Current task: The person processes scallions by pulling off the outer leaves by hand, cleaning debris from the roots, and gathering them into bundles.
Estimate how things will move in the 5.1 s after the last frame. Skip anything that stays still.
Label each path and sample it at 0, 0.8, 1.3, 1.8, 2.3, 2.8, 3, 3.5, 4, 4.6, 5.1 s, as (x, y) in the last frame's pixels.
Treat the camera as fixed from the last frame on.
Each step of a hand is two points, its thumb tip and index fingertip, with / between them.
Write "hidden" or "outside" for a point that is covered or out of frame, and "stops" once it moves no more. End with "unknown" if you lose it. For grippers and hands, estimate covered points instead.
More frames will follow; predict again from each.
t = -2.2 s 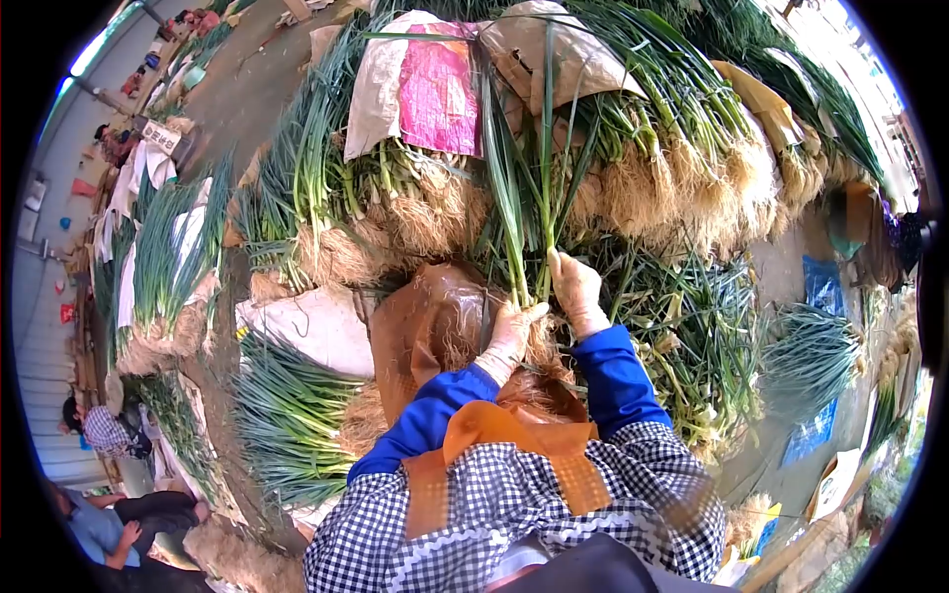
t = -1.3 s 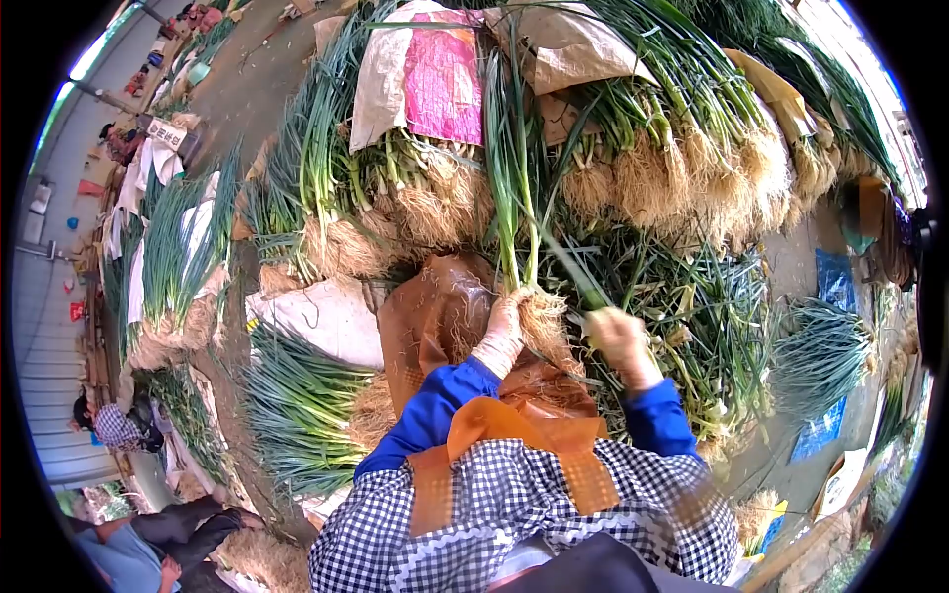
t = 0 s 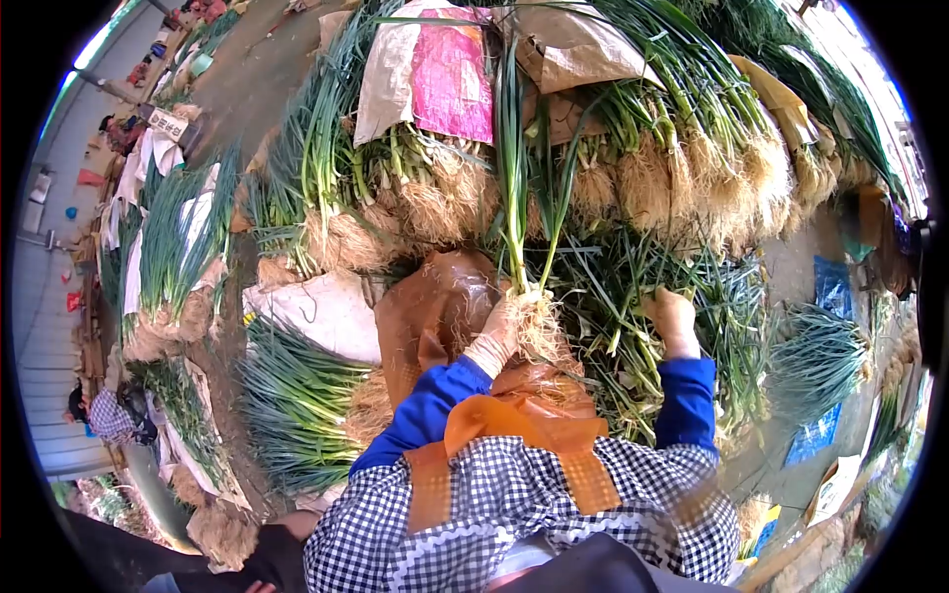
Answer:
bunch of scallions: (519, 215) (511, 193) (544, 233) (519, 226) (526, 226) (519, 224) (525, 223) (506, 220) (512, 222) (518, 224) (523, 223)
left hand: (537, 293)/(539, 289) (541, 281)/(542, 266) (579, 314)/(575, 304) (550, 299)/(546, 292) (546, 305)/(549, 304) (544, 297)/(549, 288) (548, 300)/(554, 292) (543, 293)/(541, 283) (542, 297)/(542, 290) (547, 302)/(541, 288) (546, 305)/(552, 292)
right hand: (637, 293)/(646, 301) (656, 147)/(664, 161) (581, 287)/(594, 302) (668, 311)/(666, 322) (569, 238)/(559, 252) (586, 330)/(595, 326) (602, 304)/(603, 291) (559, 337)/(570, 337) (568, 332)/(564, 338) (573, 344)/(574, 341) (532, 274)/(538, 274)

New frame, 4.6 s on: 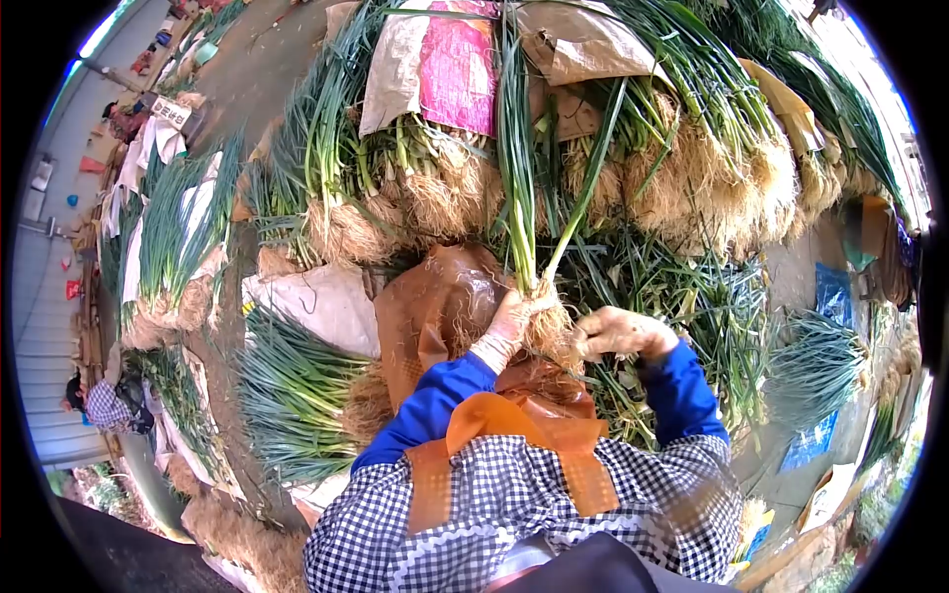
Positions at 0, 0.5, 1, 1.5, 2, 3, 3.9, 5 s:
bunch of scallions: (523, 219) (528, 219) (534, 219) (536, 194) (577, 233) (578, 229) (572, 226) (559, 213)
left hand: (550, 299)/(545, 285) (549, 302)/(555, 289) (546, 295)/(565, 284) (550, 267)/(561, 250) (587, 310)/(588, 304) (582, 308)/(584, 298) (575, 307)/(580, 301) (562, 299)/(566, 293)
right hand: (576, 342)/(577, 340) (536, 271)/(542, 270) (625, 341)/(630, 343) (702, 139)/(714, 141) (608, 286)/(609, 289) (600, 262)/(610, 279) (594, 255)/(578, 261) (605, 225)/(603, 230)

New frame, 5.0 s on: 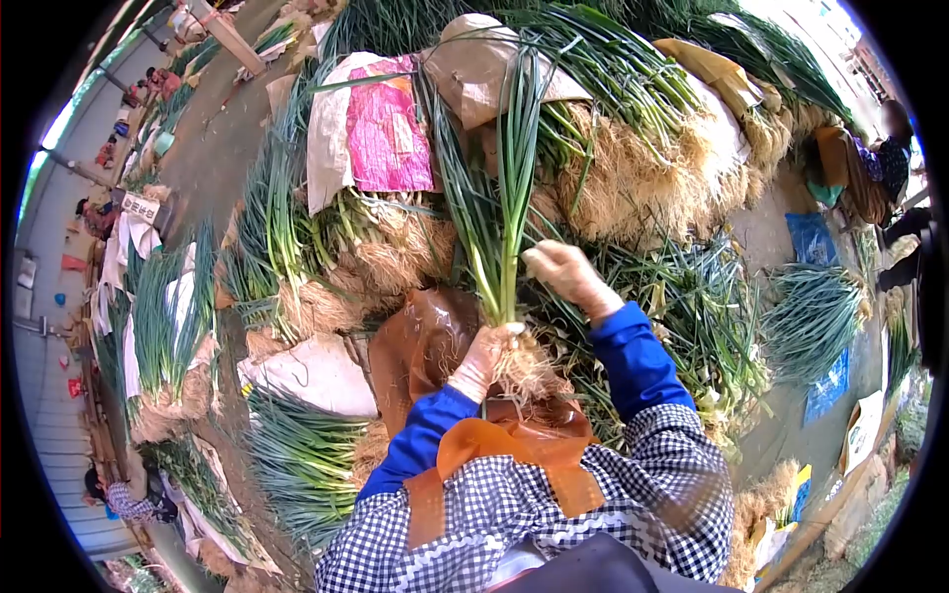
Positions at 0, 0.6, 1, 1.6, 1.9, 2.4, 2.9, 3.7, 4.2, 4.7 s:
bunch of scallions: (497, 249) (494, 242) (503, 252) (508, 264) (501, 262) (506, 256) (496, 265) (399, 276) (411, 319) (374, 368)
left hand: (517, 327)/(522, 321) (528, 317)/(533, 306) (531, 322)/(540, 318) (530, 335)/(541, 331) (530, 335)/(536, 332) (520, 325)/(533, 328) (521, 336)/(530, 333) (384, 361)/(408, 345) (382, 413)/(407, 400) (355, 457)/(374, 438)
right hand: (539, 249)/(541, 253) (590, 232)/(588, 239) (550, 292)/(547, 301) (541, 306)/(537, 309) (535, 295)/(538, 306) (567, 317)/(575, 313) (527, 305)/(515, 310) (646, 266)/(651, 262) (523, 292)/(526, 302) (407, 449)/(412, 454)

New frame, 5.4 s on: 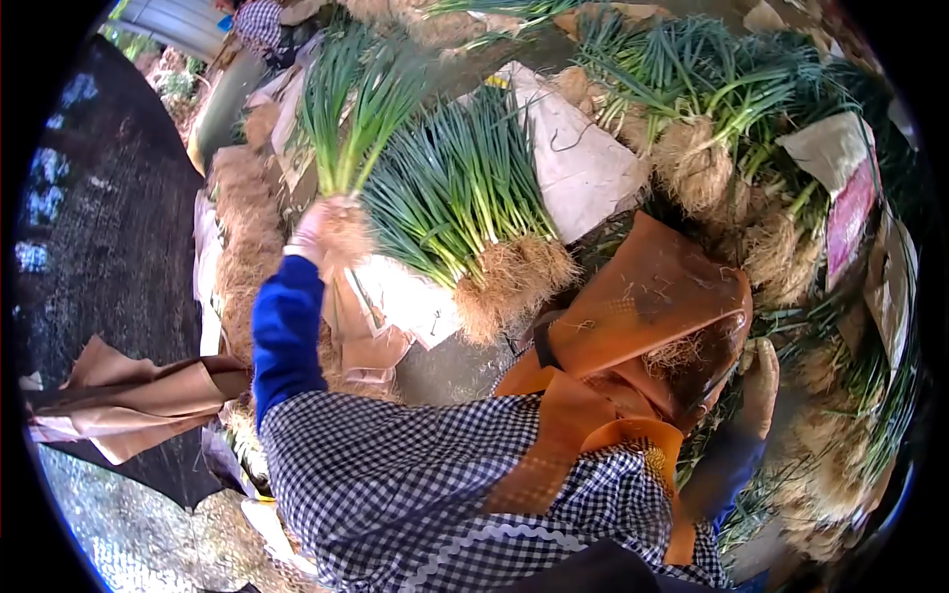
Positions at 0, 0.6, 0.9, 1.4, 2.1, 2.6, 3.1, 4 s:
bunch of scallions: (348, 148) (416, 235) (417, 227) (418, 221) hidden hidden hidden hidden
left hand: (349, 200)/(354, 198) (452, 263)/(447, 274) (454, 233)/(441, 230) (423, 218)/(428, 219) (731, 363)/(758, 347) (754, 349)/(762, 345) (736, 307)/(736, 307) (831, 375)/(836, 346)
right hand: (766, 340)/(754, 350) (762, 360)/(749, 360) (759, 359)/(744, 361) (752, 361)/(736, 366) (676, 469)/(688, 462) unknown

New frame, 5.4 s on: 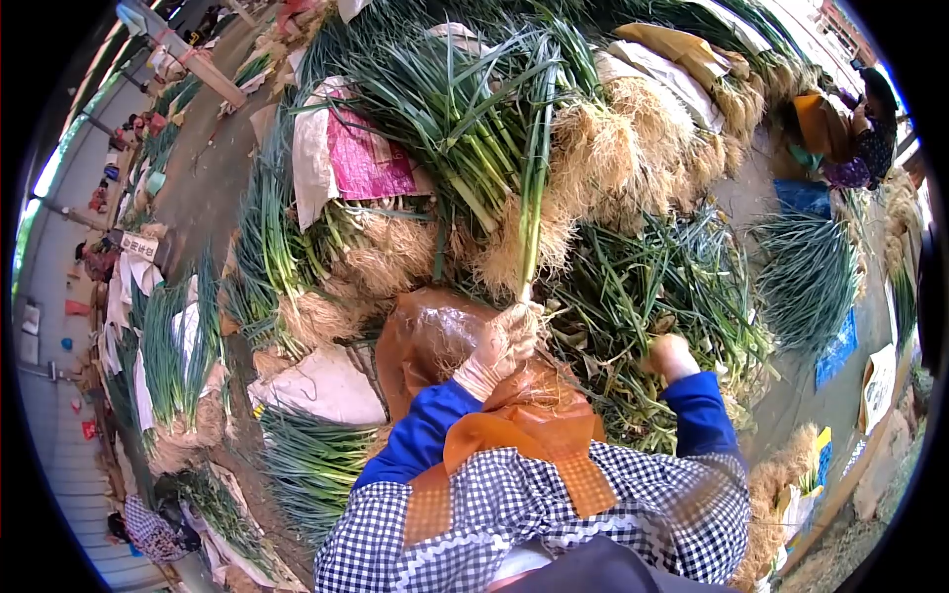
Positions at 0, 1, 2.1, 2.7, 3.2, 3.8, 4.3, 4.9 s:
bunch of scallions: (531, 222) (515, 232) (510, 246) (500, 242) (478, 234) (364, 235) (418, 272) (383, 266)
left hand: (520, 308)/(537, 308) (504, 320)/(514, 317) (494, 317)/(506, 326) (487, 317)/(500, 324) (460, 303)/(473, 305) (428, 278)/(433, 276) (511, 315)/(504, 312) (447, 302)/(444, 293)
right hand: (627, 336)/(641, 340) (516, 265)/(523, 268) (517, 295)/(511, 304) (494, 311)/(508, 316) (548, 299)/(551, 293) (499, 203)/(507, 208) (499, 287)/(519, 292) (482, 199)/(502, 200)

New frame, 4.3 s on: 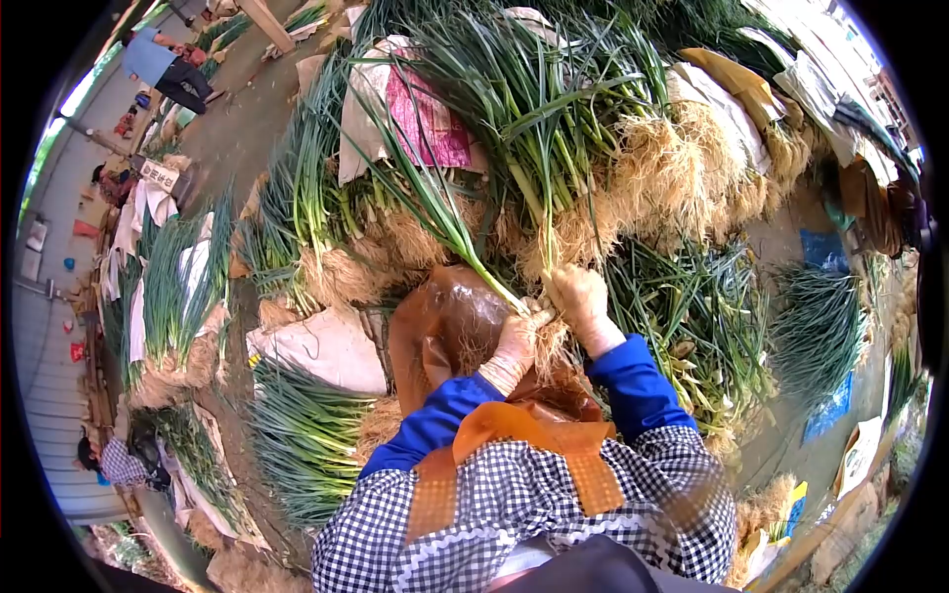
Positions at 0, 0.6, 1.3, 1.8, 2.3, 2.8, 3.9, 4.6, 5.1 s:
bunch of scallions: (463, 249) (434, 236) (482, 263) (483, 261) (479, 262) (482, 265) (486, 271) (439, 255) (475, 267)
left hand: (548, 311)/(542, 306) (494, 287)/(492, 277) (531, 314)/(532, 305) (521, 312)/(534, 315) (514, 314)/(526, 310) (512, 313)/(528, 309) (518, 318)/(528, 319) (483, 307)/(491, 295) (534, 318)/(537, 309)
right hand: (543, 281)/(560, 290) (538, 189)/(558, 195) (529, 286)/(541, 297) (538, 244)/(544, 243) (557, 304)/(560, 312) (518, 285)/(515, 279) (540, 268)/(530, 288) (558, 239)/(576, 242) (571, 226)/(581, 231)

